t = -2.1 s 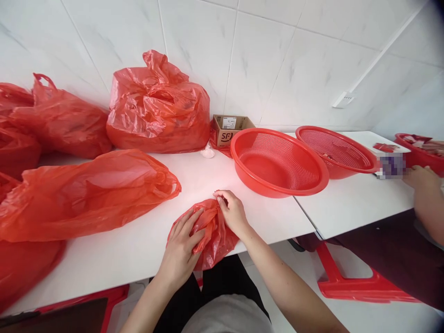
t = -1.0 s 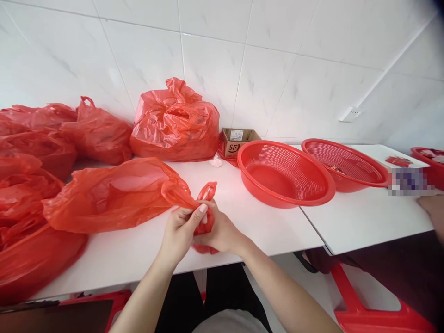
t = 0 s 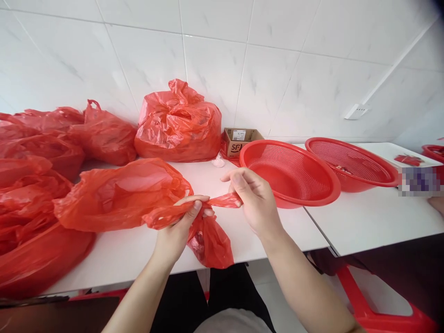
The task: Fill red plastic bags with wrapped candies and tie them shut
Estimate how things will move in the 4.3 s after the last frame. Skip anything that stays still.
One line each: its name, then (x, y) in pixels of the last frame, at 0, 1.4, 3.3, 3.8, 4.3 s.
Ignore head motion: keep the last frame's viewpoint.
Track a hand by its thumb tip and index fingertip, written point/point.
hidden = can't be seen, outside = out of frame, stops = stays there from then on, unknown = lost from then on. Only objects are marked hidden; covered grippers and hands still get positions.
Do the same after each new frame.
small filled red plastic bag: (208, 237) (197, 245) hidden hidden hidden
left hand: (199, 203)/(206, 199) (198, 212)/(206, 204) unknown
right hand: (233, 173)/(223, 183) (209, 217)/(207, 218) (230, 228)/(229, 226) (257, 220)/(251, 211) (344, 178)/(356, 178)

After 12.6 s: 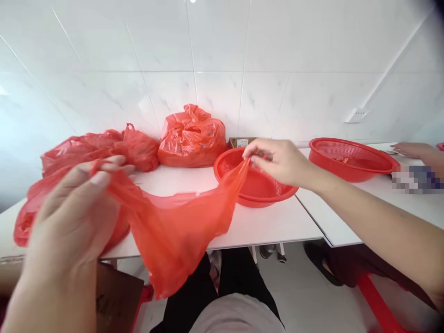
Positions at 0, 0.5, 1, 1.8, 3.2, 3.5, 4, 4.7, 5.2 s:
orange-red plastic bag: (177, 231) (196, 212) (180, 187) (195, 200) (196, 200) (191, 193) (187, 194) (184, 174) (177, 163)
left hand: (115, 169)/(113, 156) (207, 179)/(205, 178) (186, 153)/(187, 166) (174, 182)/(184, 180) (192, 187)/(199, 190) (193, 191)/(200, 191) (187, 196)/(190, 193) (185, 180)/(189, 178) (175, 167)/(178, 171)
right hand: (256, 156)/(247, 156) (175, 156)/(156, 151) (191, 160)/(189, 156) (207, 182)/(210, 192) (196, 182)/(195, 183) (198, 187)/(196, 188) (194, 188)/(192, 184) (194, 175)/(196, 178) (184, 163)/(194, 173)

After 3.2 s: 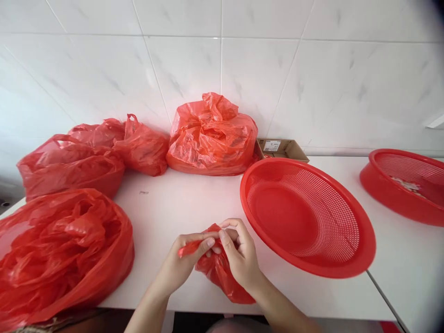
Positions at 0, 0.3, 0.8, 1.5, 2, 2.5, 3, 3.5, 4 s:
orange-red plastic bag: (222, 266) (211, 237) (207, 245) (204, 219) (198, 216) (185, 223) (185, 248) (169, 243) (149, 238)
left hand: (215, 239)/(223, 236) (214, 234)/(222, 231) (206, 246)/(210, 236) (206, 233)/(211, 226) (195, 235)/(198, 234) (179, 239)/(180, 242) (177, 241)/(182, 226) (167, 226)/(178, 217) (121, 218)/(131, 222)
right hand: (222, 233)/(219, 232) (221, 229)/(218, 229) (217, 237)/(216, 234) (220, 227)/(223, 230) (210, 226)/(228, 248) (196, 239)/(212, 263) (192, 232)/(179, 227) (173, 213)/(173, 222) (183, 242)/(175, 245)

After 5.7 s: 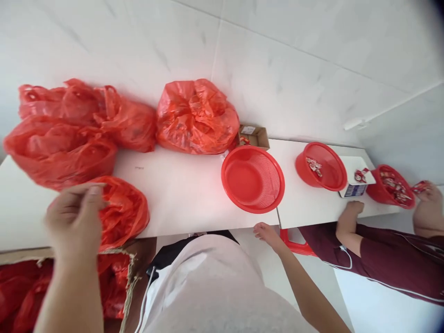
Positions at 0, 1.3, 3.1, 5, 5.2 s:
empty red plastic basket: (253, 179) (272, 183) (310, 175) stops
red basket with candies: (321, 167) (345, 162) (265, 184) stops
round red bag stuffed with empty bags: (117, 213) (117, 213) (117, 213) (198, 189) (201, 188)
large open red plastic bag: (59, 153) (59, 153) (46, 152) (23, 220) (23, 220)
left hand: (122, 186)/(123, 182) (260, 196)/(256, 197) (40, 150)/(22, 150) (111, 212)/(77, 213) (192, 203)/(190, 192)
right hand: (256, 226)/(257, 230) (339, 185)/(338, 185) (271, 228)/(268, 231) (218, 187)/(212, 184) (217, 191)/(215, 181)

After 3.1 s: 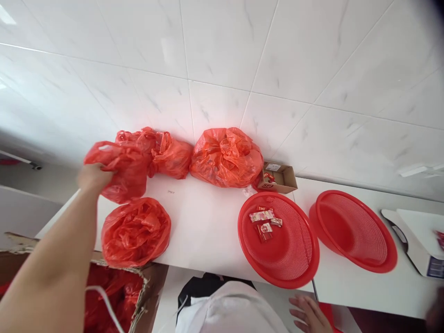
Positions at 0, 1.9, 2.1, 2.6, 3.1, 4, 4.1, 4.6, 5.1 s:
round red bag stuffed with empty bags: (136, 232) (218, 222) (221, 221) (219, 218) (214, 209) (222, 214) (222, 214) (217, 206) (231, 212)
large open red plastic bag: (119, 172) (91, 221) stops
empty red plastic bag: hidden hidden hidden (249, 221) (272, 250) (242, 258) (257, 246) (304, 253) (305, 267)
left hand: (119, 173)/(110, 173) (145, 230)/(123, 225) (211, 237)/(211, 224) (224, 227)/(225, 206) (224, 215)/(222, 199) (206, 225)/(203, 210) (205, 214)/(200, 203) (234, 205)/(231, 198) (293, 261)/(291, 255)
right hand: (300, 293)/(297, 296) (238, 225)/(232, 220) (236, 228)/(235, 217) (269, 225)/(270, 223) (302, 242)/(311, 232) (287, 280)/(285, 278) (302, 274)/(298, 275) (336, 278)/(340, 290) (319, 280)/(340, 297)

